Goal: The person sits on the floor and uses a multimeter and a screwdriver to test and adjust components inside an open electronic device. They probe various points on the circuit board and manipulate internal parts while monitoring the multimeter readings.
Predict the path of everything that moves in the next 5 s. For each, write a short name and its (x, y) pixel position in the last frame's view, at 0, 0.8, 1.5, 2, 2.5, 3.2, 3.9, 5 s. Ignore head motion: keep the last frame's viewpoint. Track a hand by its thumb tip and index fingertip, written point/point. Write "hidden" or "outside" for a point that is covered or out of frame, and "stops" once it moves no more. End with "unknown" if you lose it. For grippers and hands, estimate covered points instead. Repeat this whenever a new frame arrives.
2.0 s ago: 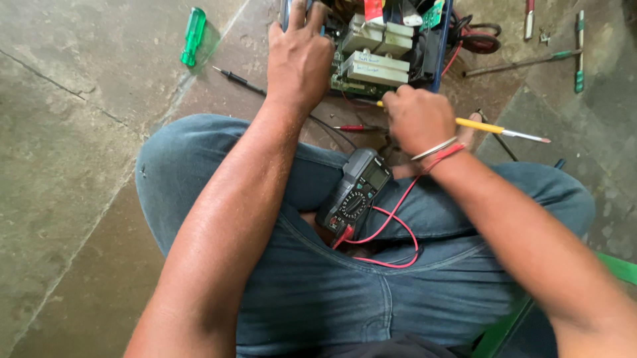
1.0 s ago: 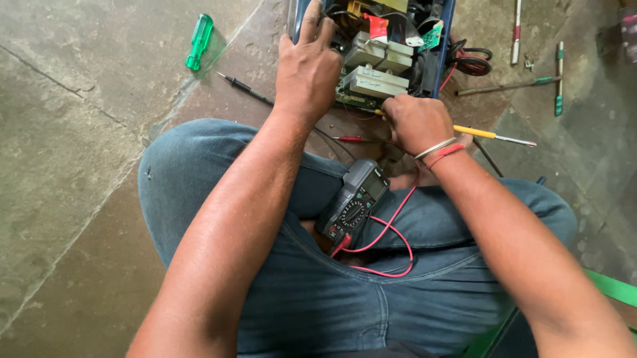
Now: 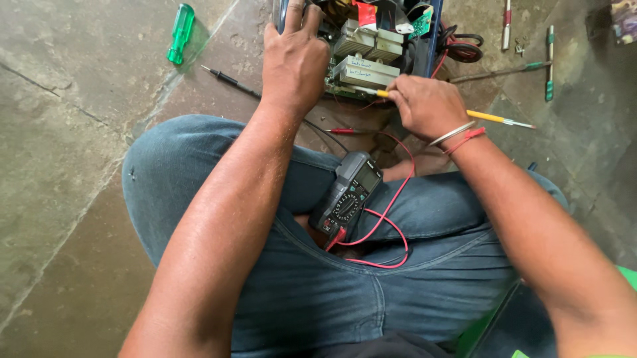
yellow double-ended screwdriver tool: (443, 107) (432, 135) (443, 104) (439, 121) (438, 123) (426, 136) (451, 130) (448, 150)
open blue power inverter: (366, 28) (361, 25) (362, 25) (362, 23) (363, 24) (363, 26) (362, 24) (360, 13)
left hand: (308, 56)/(313, 53) (305, 55)/(311, 50) (311, 53)/(313, 49) (314, 50)/(316, 47) (316, 55)/(318, 48) (318, 49)/(319, 43) (319, 52)/(318, 44) (313, 73)/(311, 77)
right hand: (389, 94)/(394, 93) (378, 111)/(379, 109) (375, 97)/(383, 93) (377, 94)/(381, 94) (364, 105)/(378, 101) (369, 102)/(372, 107) (379, 104)/(389, 103) (386, 120)/(384, 111)

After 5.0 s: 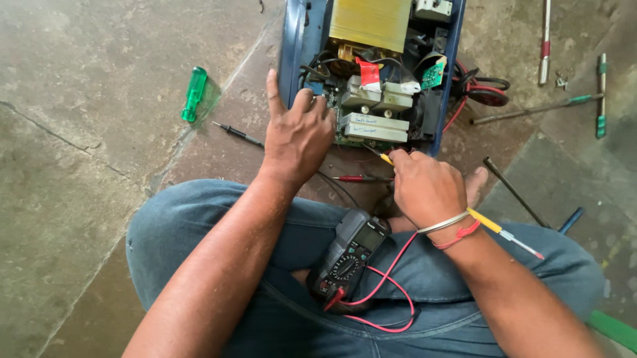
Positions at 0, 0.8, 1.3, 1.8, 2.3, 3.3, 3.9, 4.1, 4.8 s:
yellow double-ended screwdriver tool: (462, 207) (444, 197) (457, 169) (461, 166) (452, 171) (416, 171) (444, 190) (428, 201) (407, 213)
open blue power inverter: (370, 62) (336, 68) (346, 69) (349, 64) (355, 65) (356, 66) (362, 67) (379, 71) (401, 93)
left hand: (322, 120)/(320, 124) (322, 116)/(319, 115) (327, 113)/(322, 111) (329, 111)/(324, 111) (329, 107)/(321, 107) (324, 102)/(316, 106) (320, 103)/(313, 108) (321, 106)/(315, 108) (315, 131)/(321, 120)
right hand: (396, 170)/(395, 159) (384, 175)/(377, 156) (400, 158)/(387, 145) (400, 156)/(387, 142) (390, 162)/(385, 152) (382, 168)/(368, 150) (393, 190)/(390, 179) (384, 202)/(384, 193) (367, 165)/(368, 171)

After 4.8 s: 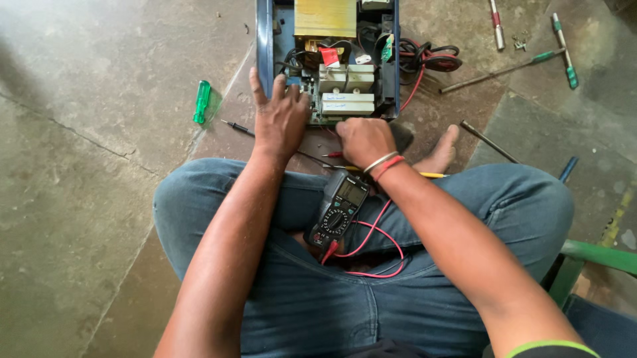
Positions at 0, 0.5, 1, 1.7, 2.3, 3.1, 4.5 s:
open blue power inverter: (328, 52) (313, 48) (313, 48) (313, 48) (313, 48) (313, 48) (308, 42)
left hand: (295, 112)/(299, 102) (330, 127)/(326, 124) (324, 132)/(322, 135) (325, 128)/(319, 134) (319, 123)/(319, 126) (319, 122)/(319, 126) (263, 79)/(256, 74)
right hand: (344, 133)/(347, 139) (355, 133)/(345, 129) (338, 130)/(334, 124) (339, 117)/(341, 115) (338, 122)/(337, 123) (336, 121)/(329, 116) (329, 122)/(326, 116)

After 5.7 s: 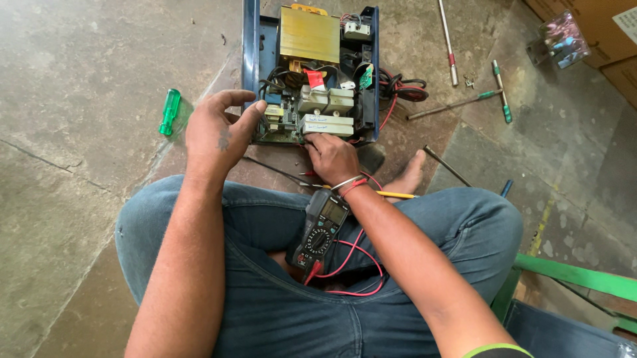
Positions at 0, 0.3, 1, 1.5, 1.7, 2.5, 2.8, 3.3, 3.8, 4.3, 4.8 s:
yellow double-ended screwdriver tool: (364, 191) (364, 191) (364, 191) (364, 191) (364, 191) (364, 191) (364, 191) (364, 191) (371, 202) (389, 193) (466, 163)
open blue power inverter: (312, 73) (311, 71) (310, 74) (309, 72) (310, 71) (309, 72) (312, 72) (313, 76) (323, 86) stops
left hand: (261, 107)/(250, 98) (261, 107)/(248, 98) (266, 109)/(253, 97) (268, 112)/(253, 100) (268, 112)/(253, 100) (269, 113)/(254, 101) (268, 112)/(253, 101) (255, 99)/(243, 92) (225, 88)/(229, 89) (169, 92)/(163, 87) (258, 184)/(253, 184)
right hand: (306, 145)/(307, 140) (307, 146)/(307, 142) (309, 144)/(308, 141) (310, 146)/(306, 141) (313, 144)/(308, 141) (310, 148)/(311, 148) (310, 148)/(313, 151) (319, 156)/(311, 144) (372, 192)/(368, 183) (371, 194)/(363, 188) (428, 162)/(423, 145)

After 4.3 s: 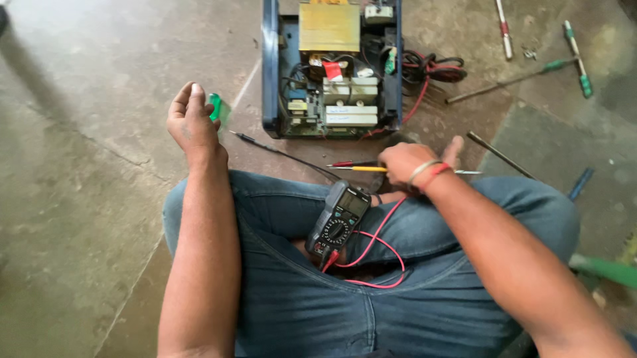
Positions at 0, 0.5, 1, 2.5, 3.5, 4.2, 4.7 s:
yellow double-ended screwdriver tool: (403, 170) (445, 125) (452, 109) (475, 97) (456, 107) (456, 105) (438, 108)
left hand: (197, 88)/(195, 85) (284, 167)/(282, 168) (312, 156)/(308, 164) (317, 125)/(326, 120) (315, 120)/(324, 117) (314, 121)/(325, 117) (308, 118)/(316, 113)
right hand: (393, 175)/(387, 169) (432, 132)/(427, 115) (435, 118)/(431, 99) (459, 100)/(467, 88) (436, 111)/(444, 99) (434, 111)/(443, 99) (425, 107)/(425, 102)

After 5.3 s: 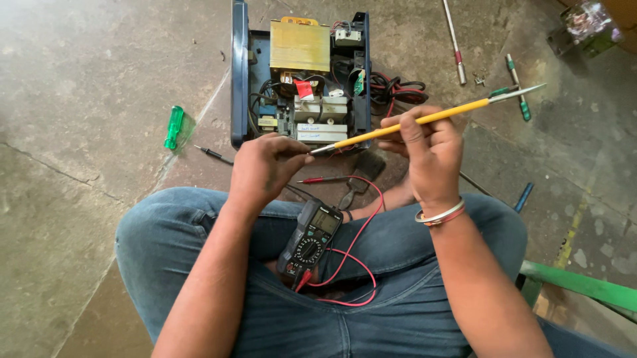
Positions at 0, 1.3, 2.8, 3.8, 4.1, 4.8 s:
yellow double-ended screwdriver tool: (420, 120) (344, 151) (405, 126) (422, 122) (418, 122) (412, 127)
left hand: (309, 159)/(305, 149) (309, 152)/(305, 151) (302, 148)/(300, 144) (299, 149)/(303, 148) (303, 146)/(302, 145) (305, 149)/(297, 154)
right hand: (408, 117)/(404, 115) (327, 153)/(331, 145) (376, 129)/(383, 121) (391, 124)/(398, 118) (387, 126)/(394, 118) (381, 128)/(385, 121)

